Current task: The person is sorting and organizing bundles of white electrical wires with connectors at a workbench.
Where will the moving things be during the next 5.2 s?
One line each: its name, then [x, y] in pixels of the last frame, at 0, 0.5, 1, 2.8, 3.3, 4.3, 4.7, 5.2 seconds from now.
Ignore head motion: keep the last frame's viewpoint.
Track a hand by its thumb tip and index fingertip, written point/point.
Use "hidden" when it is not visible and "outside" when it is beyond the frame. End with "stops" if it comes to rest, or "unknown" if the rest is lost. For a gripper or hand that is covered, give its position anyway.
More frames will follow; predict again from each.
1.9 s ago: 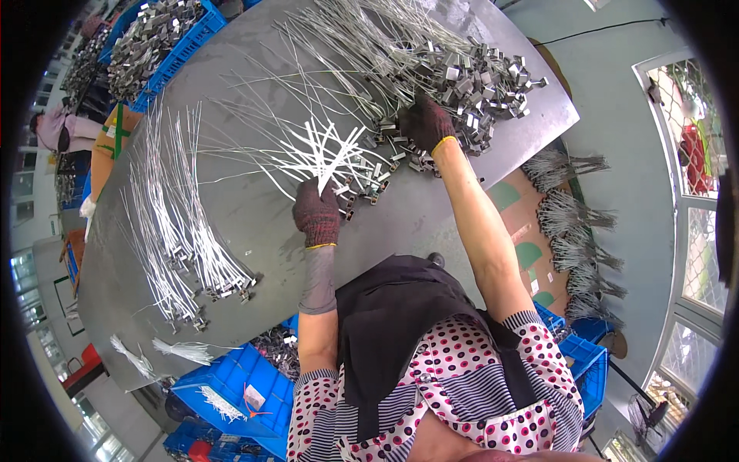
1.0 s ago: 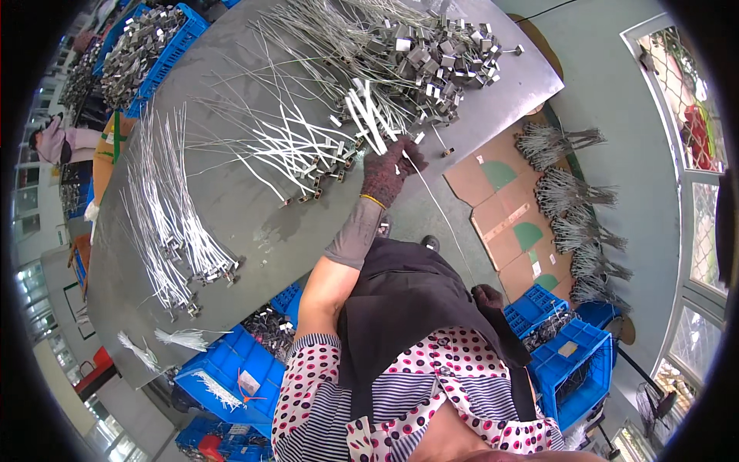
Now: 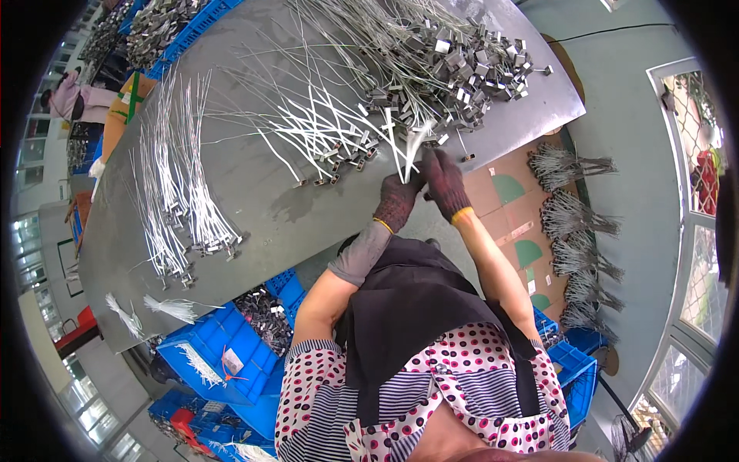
bunch of white sleeves: [402, 150] [318, 133] [420, 152] [371, 127] [323, 131] [404, 134] [328, 133] [303, 142]
wire with metal connector: [457, 129] [456, 131] [473, 165] [394, 132] hidden hidden hidden hidden
wire with metal connector: hidden hidden hidden hidden [423, 96] [464, 222] [437, 196] [420, 204]
left hand: [420, 168]/[422, 172] [341, 146]/[344, 152] [445, 176]/[444, 179] [407, 156]/[403, 147] [344, 147]/[345, 161] [433, 157]/[439, 155] [367, 130]/[374, 127] [339, 141]/[343, 141]
right hand: [429, 154]/[431, 159] [455, 147]/[466, 141] [486, 222]/[483, 212] [404, 126]/[415, 128] [437, 120]/[438, 114] [498, 299]/[497, 304] [504, 293]/[504, 301] [495, 275]/[496, 280]

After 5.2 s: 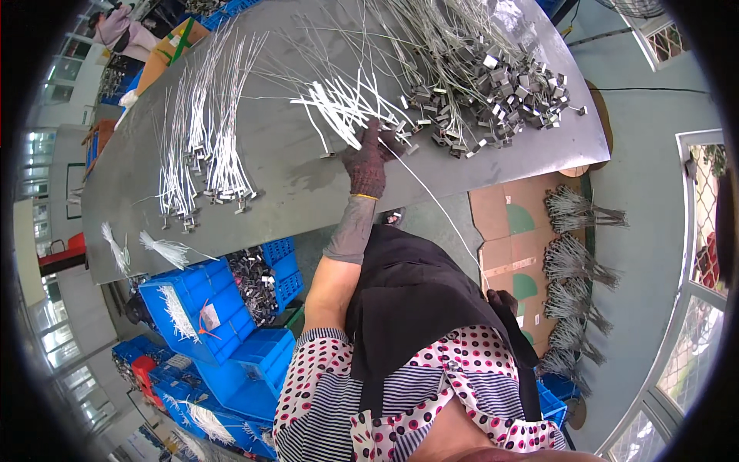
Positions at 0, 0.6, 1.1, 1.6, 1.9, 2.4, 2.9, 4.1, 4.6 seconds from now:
bunch of white sleeves: [342, 114] [388, 120] [383, 116] [371, 110] [406, 128] [397, 122] [441, 123] [445, 145] [398, 133]
wire with metal connector: [436, 202] [354, 81] [347, 96] hidden hidden hidden hidden hidden hidden
wire with metal connector: hidden hidden hidden [464, 123] [468, 142] [470, 149] hidden [474, 240] [458, 227]
left hand: [376, 122]/[380, 124] [422, 148]/[423, 143] [406, 144]/[406, 140] [386, 133]/[398, 138] [414, 146]/[424, 148] [423, 152]/[425, 151] [457, 163]/[452, 160] [463, 179]/[470, 177] [422, 154]/[423, 156]
right hand: [490, 294]/[490, 299] [436, 138]/[430, 143] [410, 114]/[408, 130] [473, 146]/[479, 143] [482, 169]/[488, 163] [426, 149]/[426, 136] [486, 168]/[494, 155] [498, 331]/[497, 335] [502, 309]/[500, 314]

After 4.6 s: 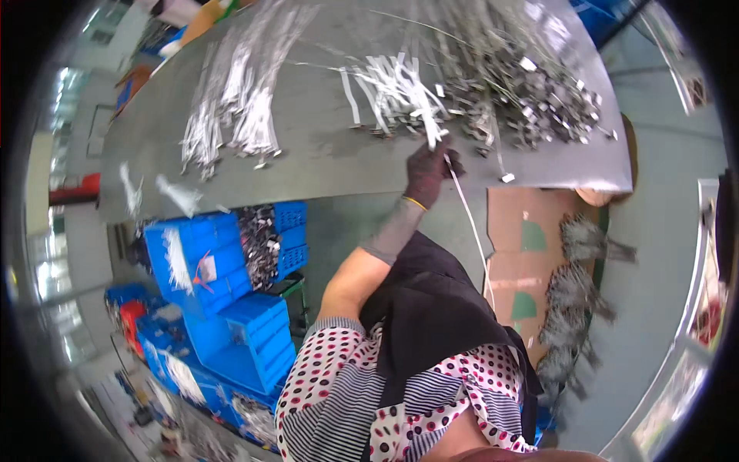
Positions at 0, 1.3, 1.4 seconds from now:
bunch of white sleeves: [427, 117] [343, 93] [344, 93]
wire with metal connector: [471, 222] [390, 68] [391, 69]
left hand: [447, 140]/[448, 143] [356, 107]/[365, 116] [357, 108]/[365, 116]
right hand: [500, 316]/[497, 322] [389, 95]/[419, 84] [383, 99]/[415, 86]

